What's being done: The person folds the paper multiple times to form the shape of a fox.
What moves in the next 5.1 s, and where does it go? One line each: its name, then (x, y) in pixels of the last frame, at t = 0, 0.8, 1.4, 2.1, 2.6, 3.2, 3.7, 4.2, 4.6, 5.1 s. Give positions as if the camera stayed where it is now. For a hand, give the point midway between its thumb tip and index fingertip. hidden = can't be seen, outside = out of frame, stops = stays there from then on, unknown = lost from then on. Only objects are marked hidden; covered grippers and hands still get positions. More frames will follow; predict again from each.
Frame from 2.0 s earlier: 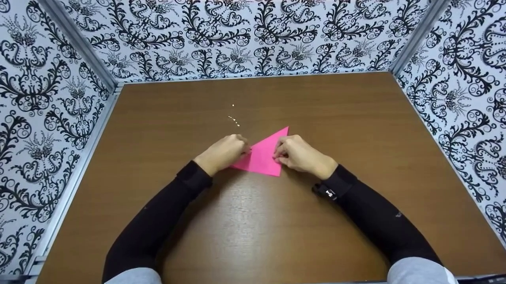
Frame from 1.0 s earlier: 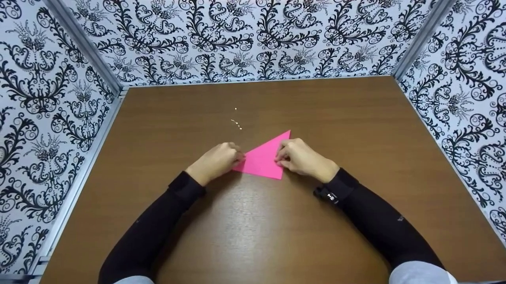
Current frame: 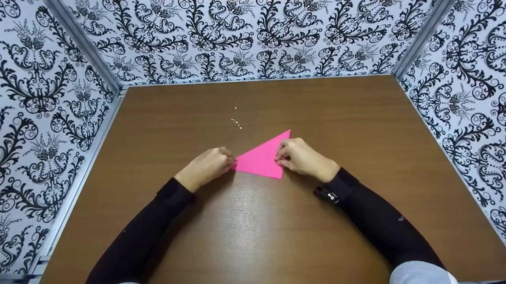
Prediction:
left hand: (236, 168) (223, 174) (219, 175) (224, 169) (242, 165) (255, 167) stops
right hand: (278, 165) (278, 165) (279, 164) (279, 165) (278, 164) (278, 164) (278, 164) (282, 148) (285, 136) (283, 136)

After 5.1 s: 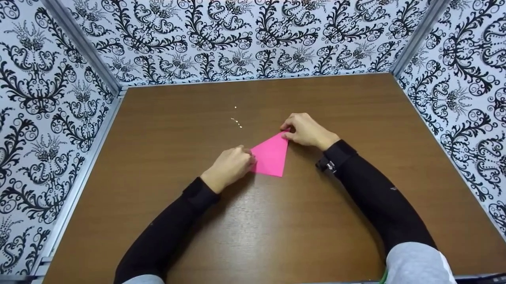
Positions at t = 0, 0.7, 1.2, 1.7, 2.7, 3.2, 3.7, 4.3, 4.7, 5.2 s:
pink folded paper: (268, 157) (268, 157) (268, 156) (268, 156) (266, 153) (265, 146) (264, 134) (260, 127) stops
left hand: (254, 167) (254, 166) (253, 167) (253, 167) (249, 146) (248, 128) (254, 119) stops
right hand: (283, 134) (280, 136) (281, 138) (281, 139) (283, 135) (286, 130) (286, 123) stops

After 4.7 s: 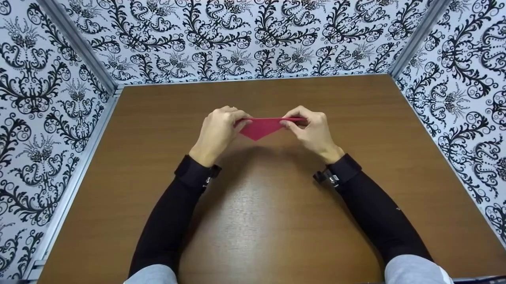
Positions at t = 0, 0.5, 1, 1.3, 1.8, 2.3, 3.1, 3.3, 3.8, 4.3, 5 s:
pink folded paper: (259, 128) (259, 128) (259, 129) (259, 131) (261, 138) (262, 140) (255, 133) (253, 132) (244, 125) (244, 124) (255, 130)
left hand: (254, 122) (253, 123) (254, 124) (256, 127) (261, 130) (262, 133) (251, 127) (249, 126) (238, 120) (239, 121) (252, 127)
right hand: (284, 123) (283, 123) (280, 120) (274, 124) (267, 131) (268, 133) (280, 124) (284, 121) (296, 112) (296, 111) (277, 121)

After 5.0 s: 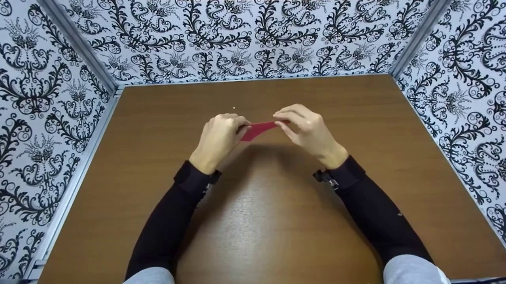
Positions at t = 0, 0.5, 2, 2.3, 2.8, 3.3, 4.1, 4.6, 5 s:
pink folded paper: (255, 130) (260, 136) (265, 138) (266, 133) (271, 127) (280, 120) (277, 123) (272, 127) (269, 132)
left hand: (252, 128) (260, 132) (263, 136) (257, 131) (243, 124) (230, 118) (236, 116) (256, 124) (261, 128)
right hand: (277, 121) (268, 132) (271, 134) (275, 130) (282, 123) (293, 116) (288, 120) (283, 123) (278, 127)

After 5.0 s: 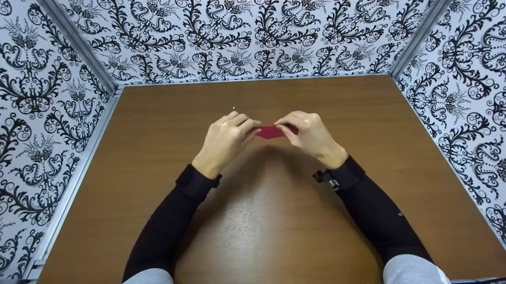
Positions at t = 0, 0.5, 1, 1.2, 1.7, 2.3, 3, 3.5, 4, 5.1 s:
pink folded paper: (269, 132) (263, 135) (260, 138) (261, 142) (264, 151) (266, 155) (267, 157) (268, 157) (267, 153) (262, 149)
left hand: (261, 128) (257, 129) (250, 128) (250, 130) (250, 136) (256, 144) (260, 150) (257, 161) (254, 159) (254, 157)
right hand: (278, 127) (274, 129) (275, 127) (276, 129) (275, 136) (275, 140) (278, 137) (278, 137) (275, 142) (267, 173)

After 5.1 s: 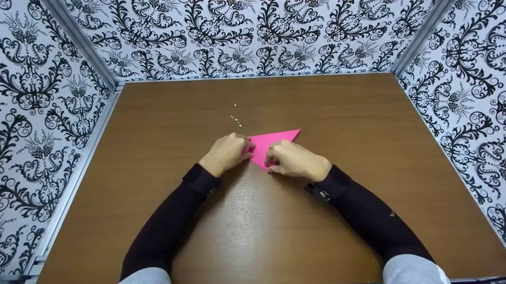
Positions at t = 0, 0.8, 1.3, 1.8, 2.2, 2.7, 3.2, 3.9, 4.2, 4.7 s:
right hand: (269, 171) (269, 171) (268, 172) (269, 169) (270, 168) (267, 162) (266, 163) (267, 154) (266, 147) (265, 142)

